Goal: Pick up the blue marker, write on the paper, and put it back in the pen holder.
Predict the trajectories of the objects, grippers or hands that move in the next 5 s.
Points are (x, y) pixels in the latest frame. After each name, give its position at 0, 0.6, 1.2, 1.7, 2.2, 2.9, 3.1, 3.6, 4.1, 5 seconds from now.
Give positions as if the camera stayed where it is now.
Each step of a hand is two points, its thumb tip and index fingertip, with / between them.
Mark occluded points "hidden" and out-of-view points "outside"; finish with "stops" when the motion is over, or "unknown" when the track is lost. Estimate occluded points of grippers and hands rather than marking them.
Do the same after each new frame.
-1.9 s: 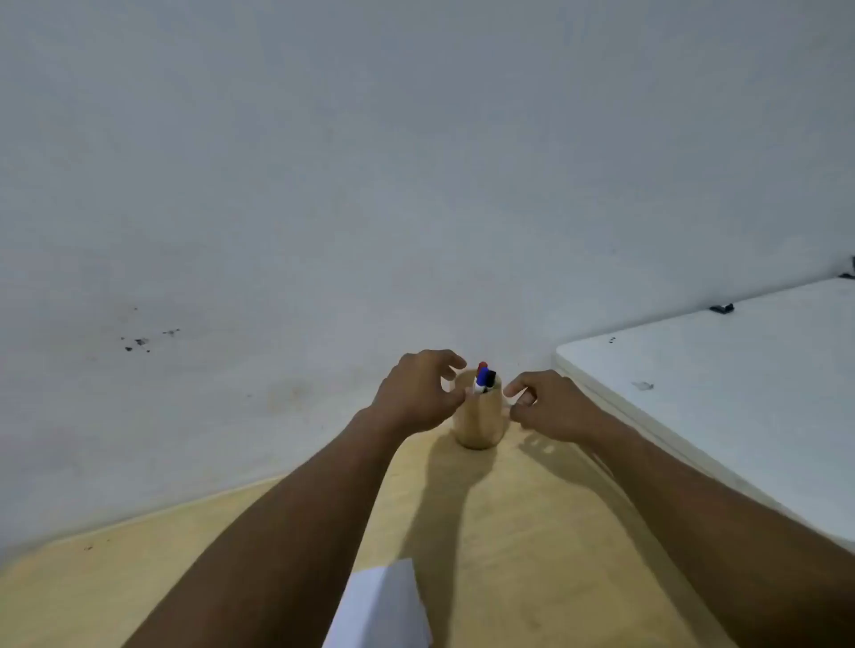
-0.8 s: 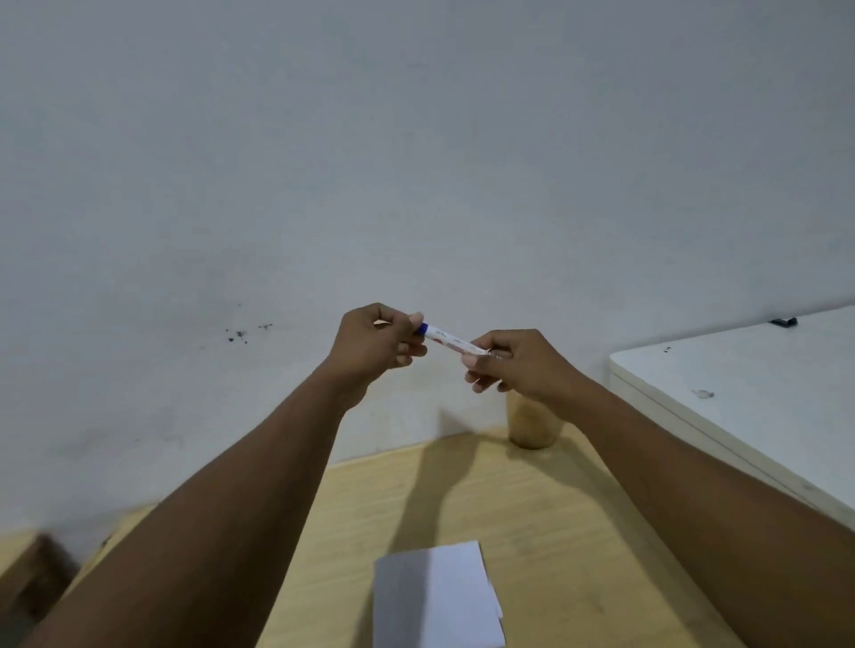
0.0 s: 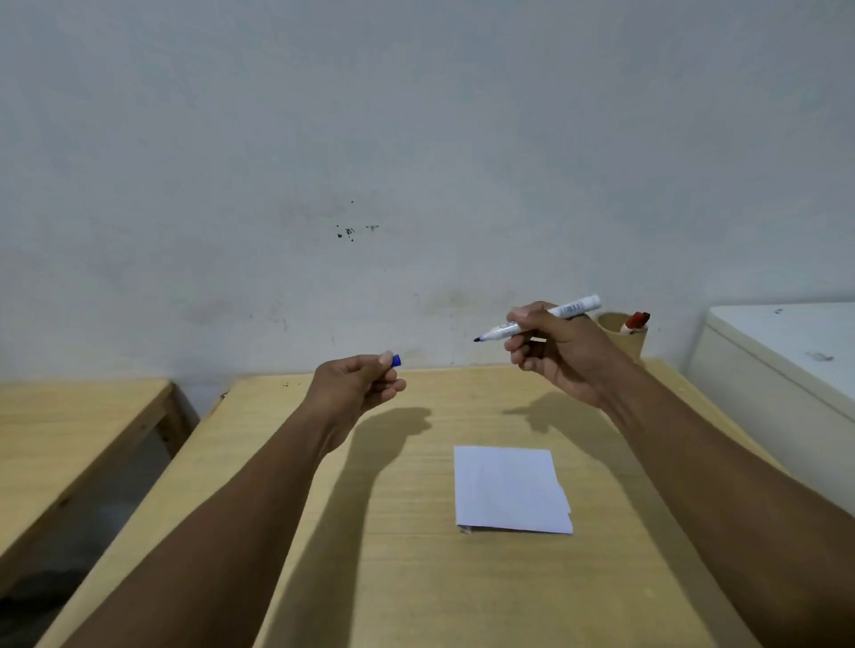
blue marker with white barrel: (538, 321) (513, 431) (503, 437) (521, 421) (517, 415) (515, 391) (519, 388) (528, 379) (567, 362) (664, 303)
blue marker cap: (394, 361) (414, 438) (417, 439) (418, 437) (430, 439) (444, 383) (450, 378) (476, 371) (534, 327) (700, 275)
black marker cap: (645, 318) (645, 318) (645, 318) (645, 318) (645, 318) (645, 318) (645, 318) (645, 318) (645, 318) (632, 298)
left hand: (391, 355)/(397, 370) (419, 442)/(420, 448) (423, 441)/(422, 443) (420, 443)/(423, 441) (427, 453)/(426, 433) (438, 384)/(439, 385) (444, 381)/(447, 380) (468, 371)/(474, 372) (526, 326)/(527, 327) (637, 313)/(631, 311)
right hand: (511, 316)/(510, 324) (474, 435)/(485, 446) (464, 448)/(477, 458) (479, 424)/(486, 434) (473, 414)/(480, 420) (480, 387)/(480, 390) (485, 382)/(484, 382) (494, 370)/(492, 370) (580, 373)/(581, 379) (652, 309)/(653, 303)

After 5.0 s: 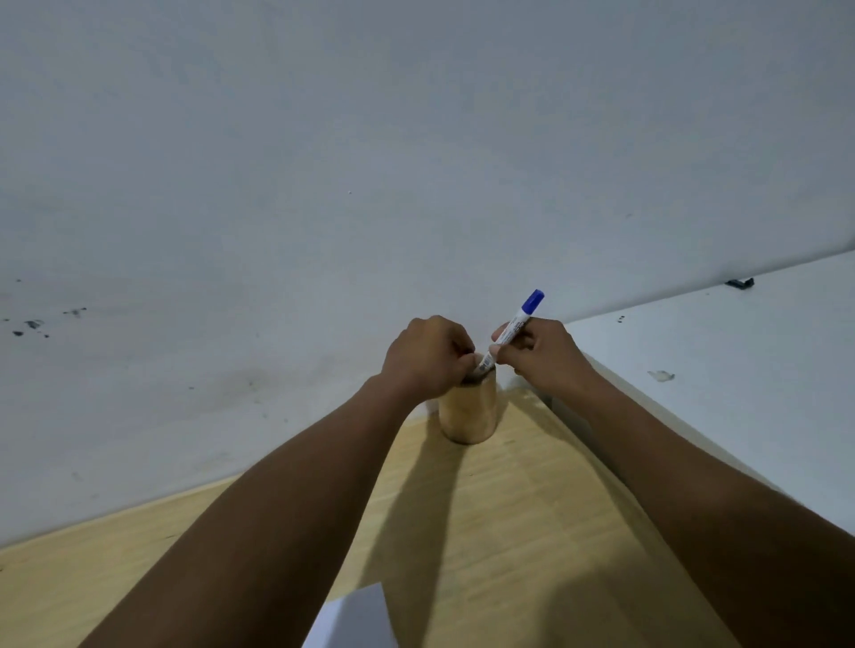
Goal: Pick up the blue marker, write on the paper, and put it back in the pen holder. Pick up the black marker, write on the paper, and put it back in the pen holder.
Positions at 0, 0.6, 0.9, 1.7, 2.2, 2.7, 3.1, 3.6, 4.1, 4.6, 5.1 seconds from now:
blue marker with white barrel: (509, 333) (481, 367) stops
black marker with white barrel: (464, 370) (459, 361) (455, 366) (402, 325) (183, 431) (226, 526) (310, 541) (319, 579) (319, 595) (308, 588) (301, 594)
blue marker cap: (533, 302) (492, 356) (487, 362) stops
black marker cap: (460, 348) (449, 332) (448, 348) (353, 276) (93, 455) (142, 557) hidden hidden hidden hidden hidden
left hand: (478, 356)/(472, 353) (452, 317)/(446, 320) (450, 334)/(444, 338) (354, 252)/(356, 264) (89, 446)/(127, 448) (131, 547)/(154, 557) outside outside/(218, 626) outside/(244, 622) outside/(242, 647) outside/(242, 646)
right hand: (493, 348)/(493, 340) (474, 364)/(468, 343) (452, 375)/(459, 363) (384, 309)/(394, 309) (200, 418)/(181, 414) (196, 523)/(187, 526) (282, 544)/(263, 549) (277, 606)/(269, 609) (281, 620)/(275, 629) (267, 621)/(273, 624) (258, 639)/(271, 633)

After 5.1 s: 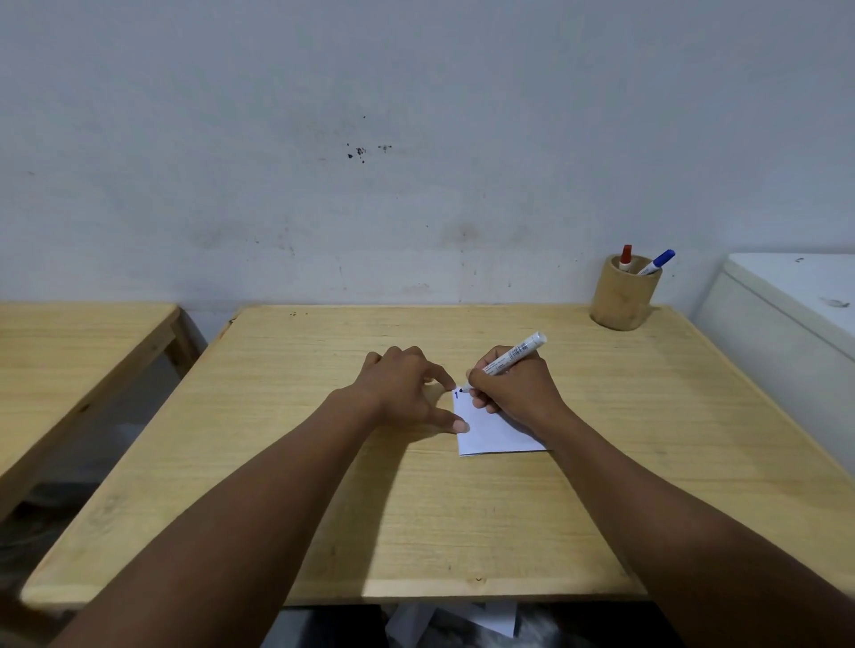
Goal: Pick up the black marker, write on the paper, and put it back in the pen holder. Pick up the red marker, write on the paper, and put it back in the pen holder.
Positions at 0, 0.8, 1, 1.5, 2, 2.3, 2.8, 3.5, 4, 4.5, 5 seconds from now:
black marker with white barrel: (505, 361) (541, 317) (554, 311) (563, 299) (576, 292) (596, 271) (663, 226) (621, 266) stops
red marker with white barrel: (624, 266) (624, 266) (624, 266) (624, 266) (624, 266) (624, 266) (624, 266) (624, 258) (605, 226) (503, 239) (536, 298)
black marker cap: hidden (406, 385) (405, 377) (477, 290) (521, 285) (540, 253) (676, 183) (618, 254) stops
red marker cap: (627, 253) (627, 253) (627, 253) (627, 253) (627, 253) (627, 253) (627, 253) (622, 240) (591, 193) (458, 244) (425, 316)
left hand: (469, 426)/(456, 385) (404, 387)/(408, 379) (418, 388)/(422, 377) (477, 279)/(475, 286) (528, 273)/(524, 282) (547, 238)/(546, 246) (646, 180)/(638, 179) (623, 243)/(621, 240) (587, 183)/(586, 183) (455, 233)/(460, 253) (423, 306)/(428, 326)
right hand: (475, 377)/(478, 380) (528, 305)/(510, 310) (542, 304)/(526, 312) (561, 289)/(555, 294) (570, 283)/(565, 287) (626, 257)/(590, 265) (659, 233)/(670, 232) (637, 260)/(644, 259) (610, 237)/(613, 216) (540, 226)/(505, 234) (510, 296)/(502, 295)

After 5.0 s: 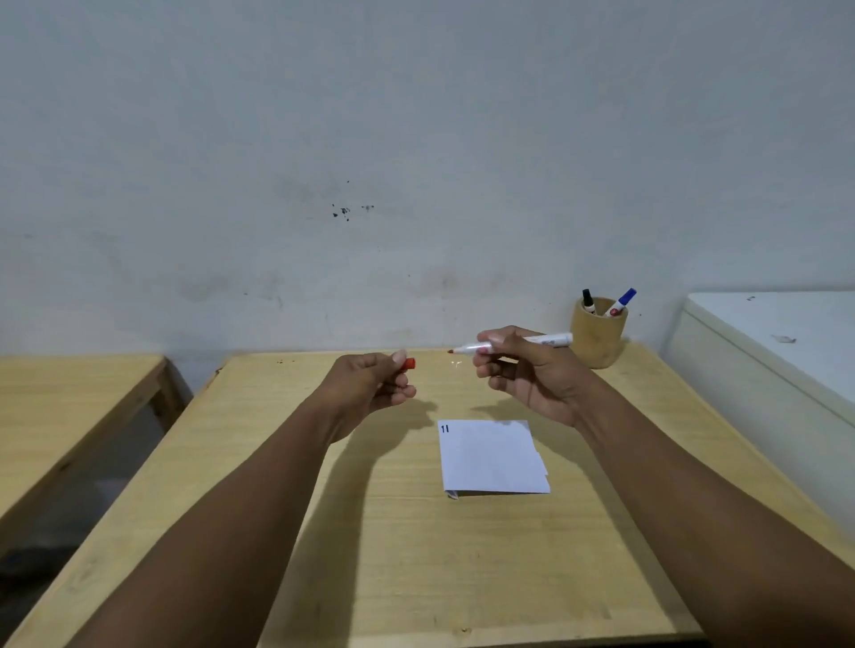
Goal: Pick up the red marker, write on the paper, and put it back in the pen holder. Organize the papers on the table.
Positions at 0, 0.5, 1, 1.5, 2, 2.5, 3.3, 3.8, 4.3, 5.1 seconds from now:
red marker with white barrel: (510, 345) (506, 402) (499, 411) (520, 393) (535, 324) (568, 317) (601, 281) (623, 284) (619, 287) (618, 302)
red marker cap: (407, 363) (415, 397) (421, 429) (420, 421) (460, 332) (509, 319) (551, 281) (608, 251) (626, 261) (622, 284)
left hand: (405, 354)/(411, 372) (416, 422)/(409, 425) (419, 421)/(409, 426) (419, 416)/(410, 420) (455, 335)/(454, 336) (499, 321)/(501, 324) (540, 283)/(540, 290) (602, 253)/(599, 249) (630, 261)/(624, 255) (510, 354)/(493, 345)
right hand: (486, 344)/(479, 342) (469, 408)/(472, 414) (465, 420)/(466, 425) (482, 390)/(486, 398) (511, 320)/(502, 327) (545, 308)/(540, 318) (577, 270)/(568, 282) (606, 301)/(614, 296) (605, 297)/(607, 299) (578, 311)/(577, 305)

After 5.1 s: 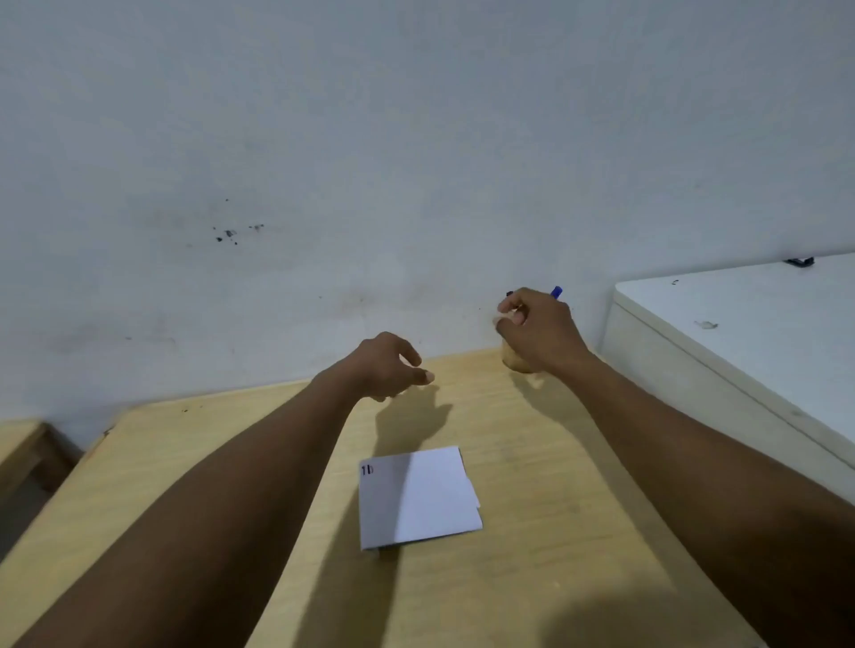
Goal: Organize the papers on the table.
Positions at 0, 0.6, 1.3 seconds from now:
red marker cap: (540, 288) (538, 311) (538, 311)
left hand: (433, 376)/(417, 366) (371, 490)/(345, 489) (372, 489)/(344, 479)
right hand: (500, 320)/(500, 313) (419, 475)/(418, 454) (412, 461)/(415, 445)

